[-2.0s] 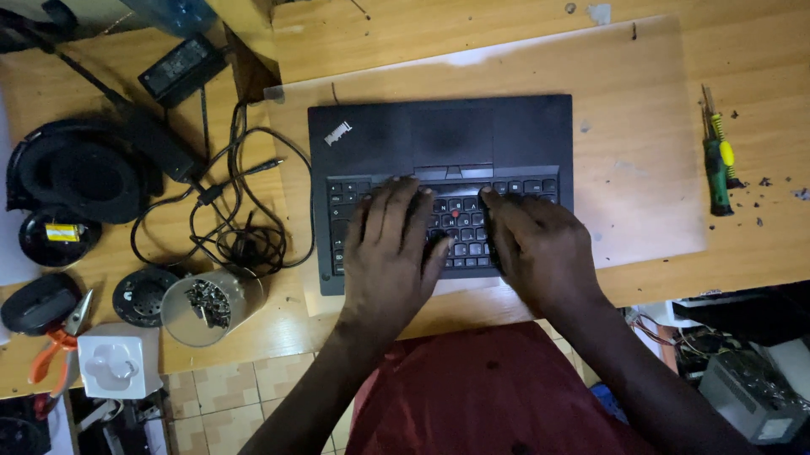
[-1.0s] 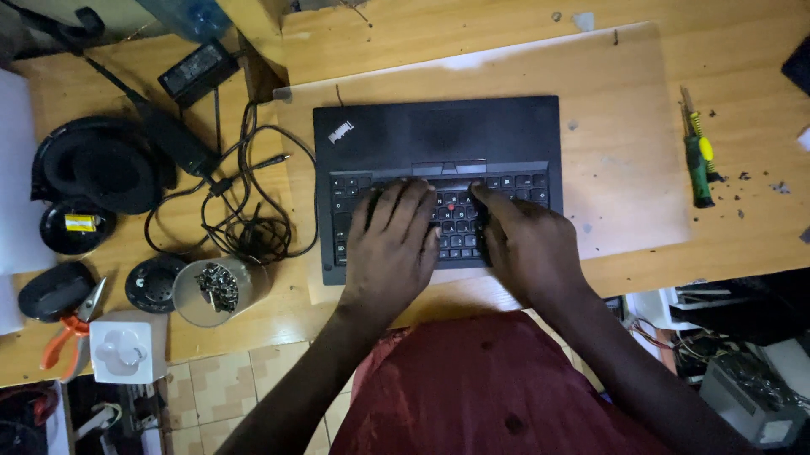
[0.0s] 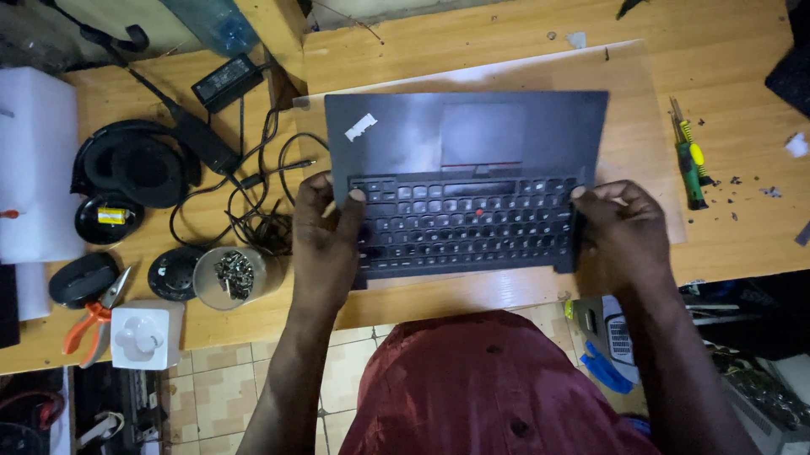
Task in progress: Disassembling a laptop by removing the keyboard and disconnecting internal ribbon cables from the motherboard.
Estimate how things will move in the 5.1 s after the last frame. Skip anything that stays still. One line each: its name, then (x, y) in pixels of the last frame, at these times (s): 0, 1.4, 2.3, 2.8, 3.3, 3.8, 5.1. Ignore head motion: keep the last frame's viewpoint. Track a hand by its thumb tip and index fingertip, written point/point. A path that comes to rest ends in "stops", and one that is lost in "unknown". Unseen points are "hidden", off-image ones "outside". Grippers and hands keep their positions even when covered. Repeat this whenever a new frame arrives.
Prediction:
black ThinkPad laptop base: (463, 185) (499, 160) (484, 183) (478, 178) (495, 183) (490, 180) (486, 200)
left hand: (356, 194)/(346, 183) (389, 207)/(373, 171) (330, 184)/(378, 180) (383, 211)/(384, 187) (390, 216)/(390, 187) (407, 218)/(388, 195) (421, 225)/(377, 241)
right hand: (578, 193)/(589, 202) (607, 176)/(631, 206) (589, 193)/(592, 145) (615, 163)/(596, 159) (629, 158)/(597, 181) (634, 146)/(581, 155) (592, 158)/(610, 175)

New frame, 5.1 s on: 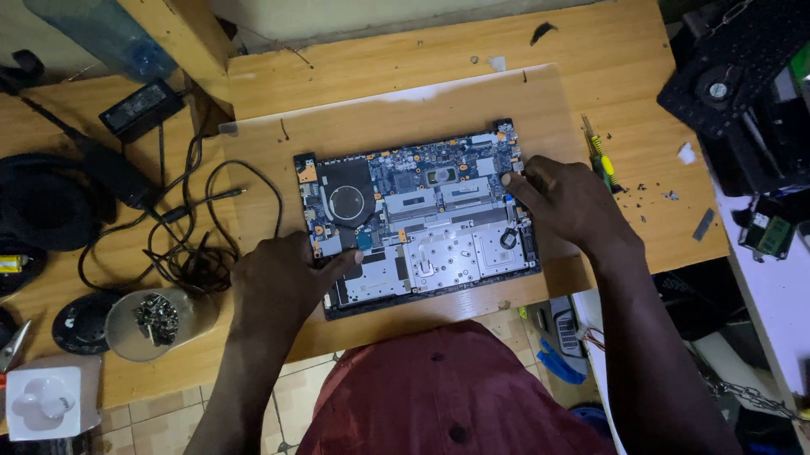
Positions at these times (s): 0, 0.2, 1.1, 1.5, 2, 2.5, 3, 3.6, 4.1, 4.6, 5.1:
black ThinkPad laptop base: (419, 220) (419, 221) (416, 218) (416, 218) (416, 218) (416, 218) (416, 218) (416, 218) (418, 221) (426, 218) (438, 208)
left hand: (353, 251)/(310, 270) (349, 252)/(312, 259) (364, 248)/(355, 226) (386, 239)/(366, 216) (380, 238)/(365, 217) (358, 228)/(365, 217) (362, 224)/(362, 221) (333, 257)/(296, 224) (321, 216)/(308, 251) (333, 242)/(312, 206) (334, 242)/(311, 205)
right hand: (510, 177)/(529, 191) (509, 177)/(524, 175) (504, 246)/(507, 237) (506, 251)/(508, 239) (504, 247)/(505, 237) (502, 250)/(507, 231) (387, 235)/(386, 209) (507, 210)/(542, 210) (512, 213)/(527, 217) (561, 204)/(572, 213) (587, 192)/(605, 195)

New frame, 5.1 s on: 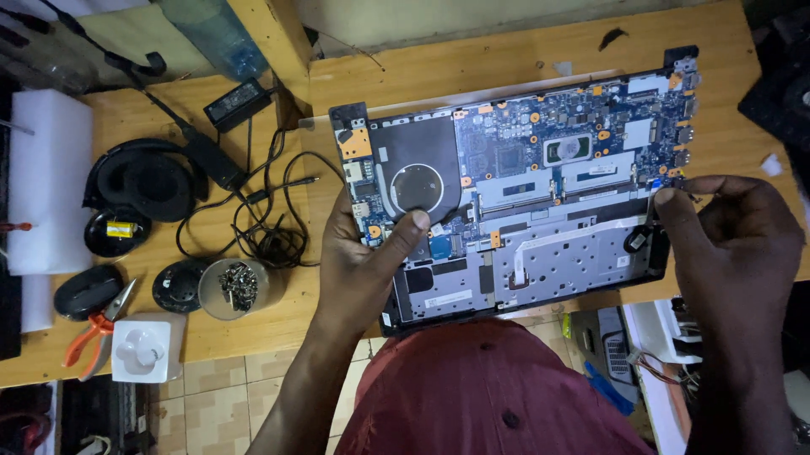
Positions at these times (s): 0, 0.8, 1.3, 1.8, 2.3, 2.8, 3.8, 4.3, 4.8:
black ThinkPad laptop base: (511, 197) (507, 192) (530, 190) (524, 186) (515, 183) (506, 181) (508, 169) (503, 170) (501, 169)
left hand: (420, 217)/(402, 182) (421, 210)/(396, 179) (434, 215)/(407, 176) (430, 214)/(402, 178) (426, 210)/(397, 177) (437, 217)/(400, 182) (436, 213)/(394, 185) stops
right hand: (668, 189)/(689, 192) (659, 182)/(683, 178) (469, 233)/(503, 198) (483, 220)/(488, 205) (477, 217)/(484, 210) (488, 221)/(492, 219) (522, 194)/(479, 189) (488, 205)/(496, 193) (487, 207)/(486, 192)

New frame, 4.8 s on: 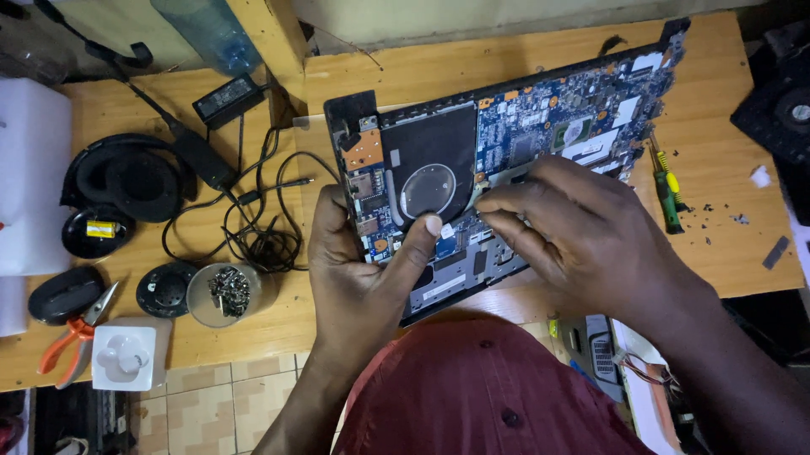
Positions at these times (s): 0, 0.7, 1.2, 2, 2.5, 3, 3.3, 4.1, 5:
black ThinkPad laptop base: (502, 181) (503, 188) (494, 176) (474, 206) stops
small metal blade: hidden hidden hidden hidden hidden hidden (425, 200) hidden (611, 185)
left hand: (430, 222)/(390, 200) (435, 229)/(393, 209) (434, 224)/(392, 201) (405, 214)/(350, 183) (421, 206)/(414, 206) (421, 209)/(415, 208) (420, 209)/(416, 208) (428, 205)/(433, 201) (433, 206)/(432, 199)
right hand: (487, 219)/(487, 204) (493, 214)/(499, 213) (486, 224)/(493, 205) (443, 209)/(443, 208) (439, 201)/(443, 206) (440, 204)/(445, 205) (441, 201)/(442, 204) (596, 172)/(600, 195) (464, 217)/(460, 206)

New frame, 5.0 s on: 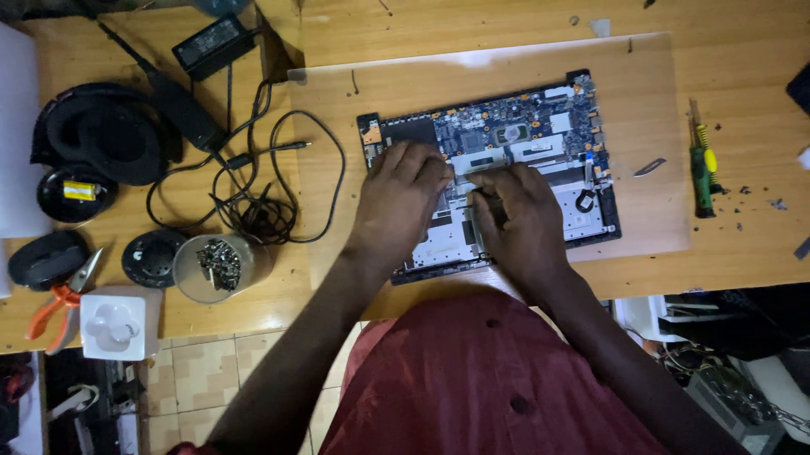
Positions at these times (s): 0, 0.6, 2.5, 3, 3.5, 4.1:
black ThinkPad laptop base: (489, 178) (489, 178) (472, 172) (501, 163) (506, 164) (490, 158)
left hand: (443, 181)/(442, 172) (433, 181)/(447, 172) (366, 158)/(364, 133) (354, 154)/(353, 122) stops
right hand: (478, 195)/(474, 183) (480, 195)/(475, 181) (658, 201)/(646, 179) (659, 238)/(656, 205) (636, 239)/(649, 202) (622, 271)/(634, 245)

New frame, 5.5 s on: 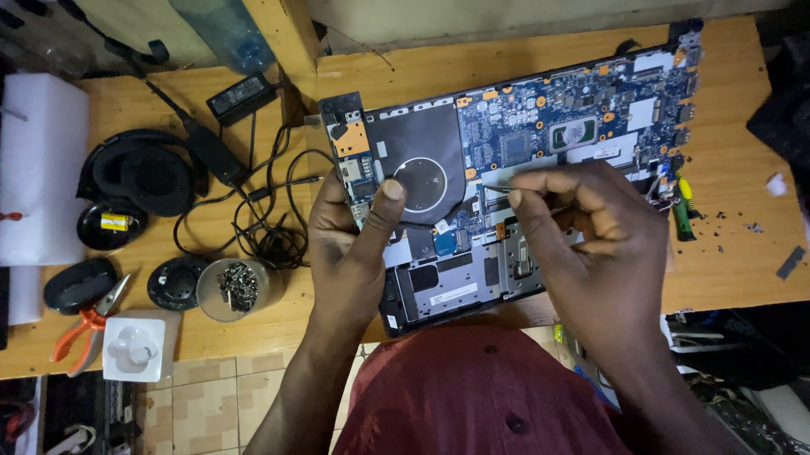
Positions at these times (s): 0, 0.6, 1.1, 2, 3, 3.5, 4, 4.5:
black ThinkPad laptop base: (509, 186) (513, 174) (509, 173) (505, 175) (497, 173) (495, 177) stops
small metal blade: (500, 188) (497, 189) (489, 194) (488, 198) (487, 205) (486, 208) stops
right hand: (523, 191)/(517, 185) (516, 198)/(512, 191) (502, 202)/(496, 196) (502, 203)/(495, 199) (507, 200)/(490, 187) (501, 197)/(482, 190) (500, 198)/(480, 193) (495, 200)/(477, 196)

